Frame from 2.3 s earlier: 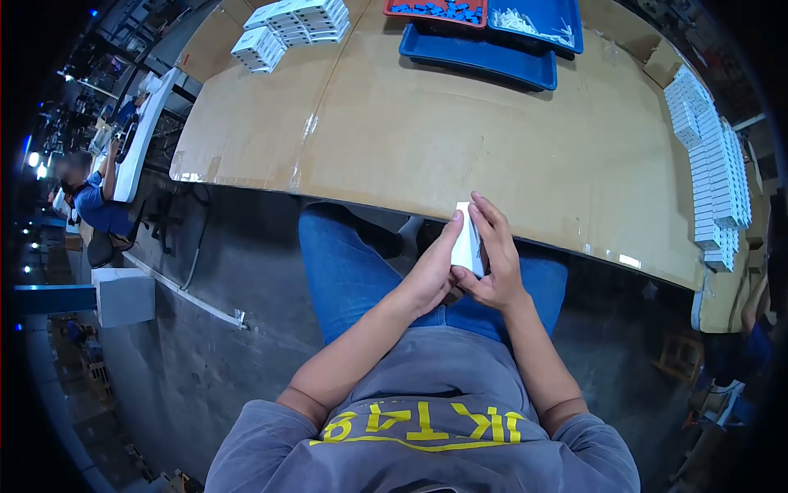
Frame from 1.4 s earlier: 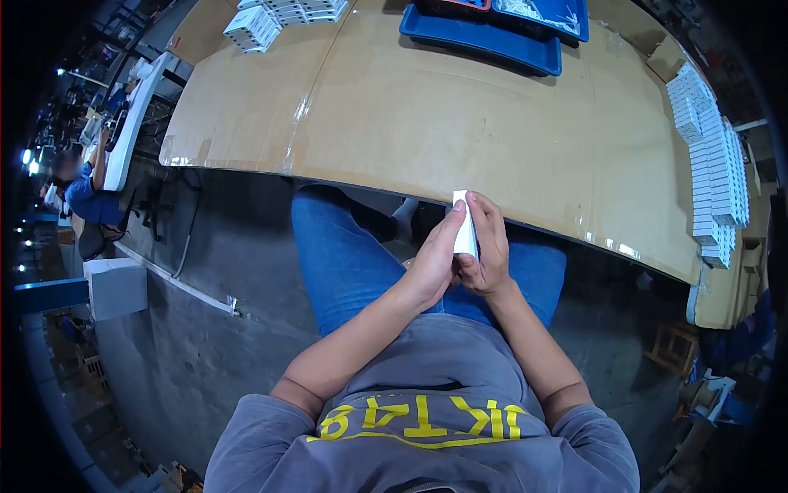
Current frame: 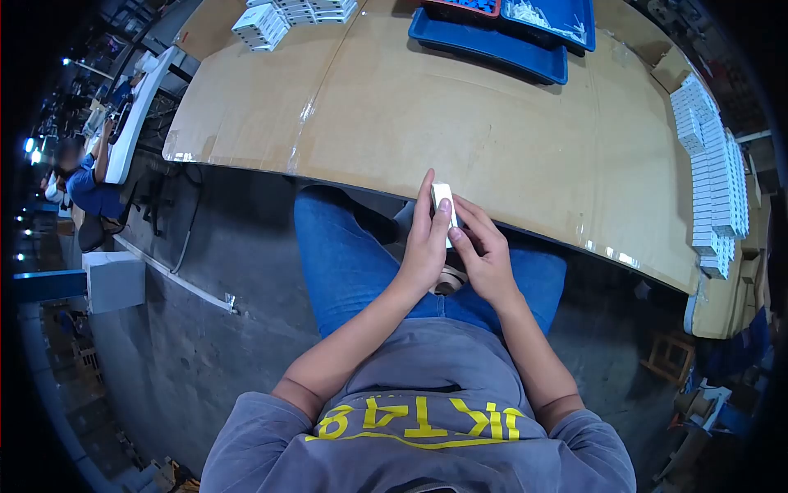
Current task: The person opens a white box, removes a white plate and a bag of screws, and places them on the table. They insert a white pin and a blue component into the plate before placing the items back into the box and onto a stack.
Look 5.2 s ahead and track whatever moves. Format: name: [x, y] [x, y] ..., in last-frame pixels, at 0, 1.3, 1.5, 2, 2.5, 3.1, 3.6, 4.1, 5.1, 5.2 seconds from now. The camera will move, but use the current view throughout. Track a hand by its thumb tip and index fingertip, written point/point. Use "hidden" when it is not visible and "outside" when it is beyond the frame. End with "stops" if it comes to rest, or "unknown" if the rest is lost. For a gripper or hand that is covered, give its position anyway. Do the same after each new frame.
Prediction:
small white box: [445, 212] [444, 210] [450, 210] [440, 218] [435, 226] [433, 232] [436, 208] [449, 233] [453, 231] [464, 217]
left hand: [445, 201]/[433, 176] [449, 218]/[436, 170] [457, 228]/[443, 176] [454, 232]/[435, 179] [426, 238]/[431, 191] [419, 245]/[429, 196] [440, 242]/[425, 170] [423, 202]/[461, 206] [434, 206]/[467, 211] [445, 210]/[465, 205]
right hand: [452, 231]/[453, 200] [469, 215]/[456, 196] [465, 211]/[452, 199] [442, 228]/[448, 197] [437, 239]/[440, 204] [436, 244]/[437, 208] [451, 223]/[444, 199] [440, 267]/[450, 204] [454, 263]/[460, 202] [486, 246]/[468, 192]

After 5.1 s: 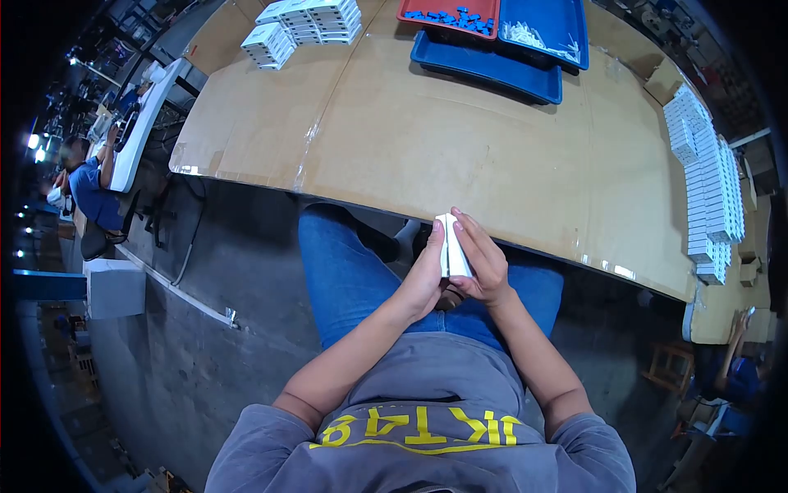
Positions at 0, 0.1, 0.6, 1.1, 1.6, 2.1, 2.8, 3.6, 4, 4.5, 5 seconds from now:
small white box: [453, 246] [463, 234] [431, 222] [436, 221] [436, 222] [432, 223] [435, 229] [438, 221] [437, 226] [434, 229] [433, 242]
left hand: [435, 223]/[466, 228] [445, 227]/[464, 222] [424, 216]/[435, 206] [439, 223]/[436, 202] [437, 222]/[445, 211] [431, 221]/[446, 224] [440, 244]/[422, 196] [422, 227]/[433, 189] [424, 232]/[433, 195] [445, 251]/[415, 188] [425, 255]/[430, 205]
right hand: [454, 276]/[459, 220] [483, 260]/[467, 210] [449, 251]/[445, 219] [452, 247]/[451, 219] [453, 248]/[452, 222] [447, 248]/[448, 224] [461, 233]/[455, 213] [436, 255]/[454, 211] [438, 256]/[450, 217] [439, 238]/[441, 212] [437, 246]/[439, 217]

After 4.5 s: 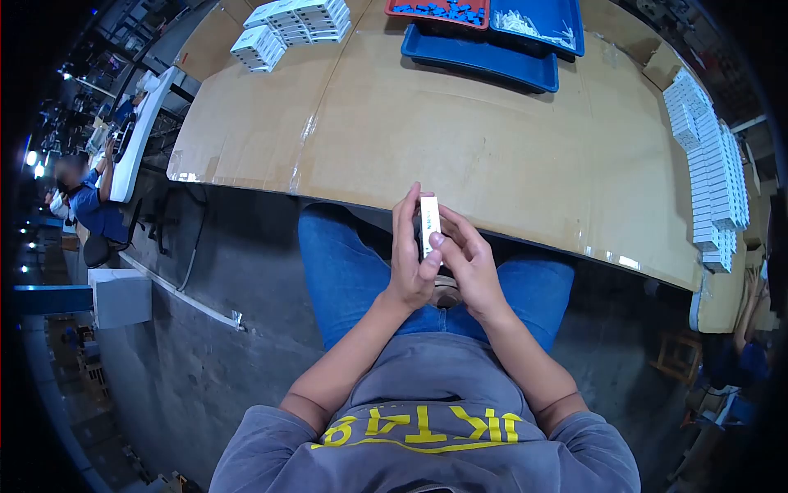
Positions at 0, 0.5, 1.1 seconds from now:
left hand: [439, 250]/[408, 186] [419, 255]/[423, 203] [443, 257]/[421, 187]
right hand: [434, 236]/[436, 209] [432, 245]/[434, 215] [453, 226]/[440, 208]

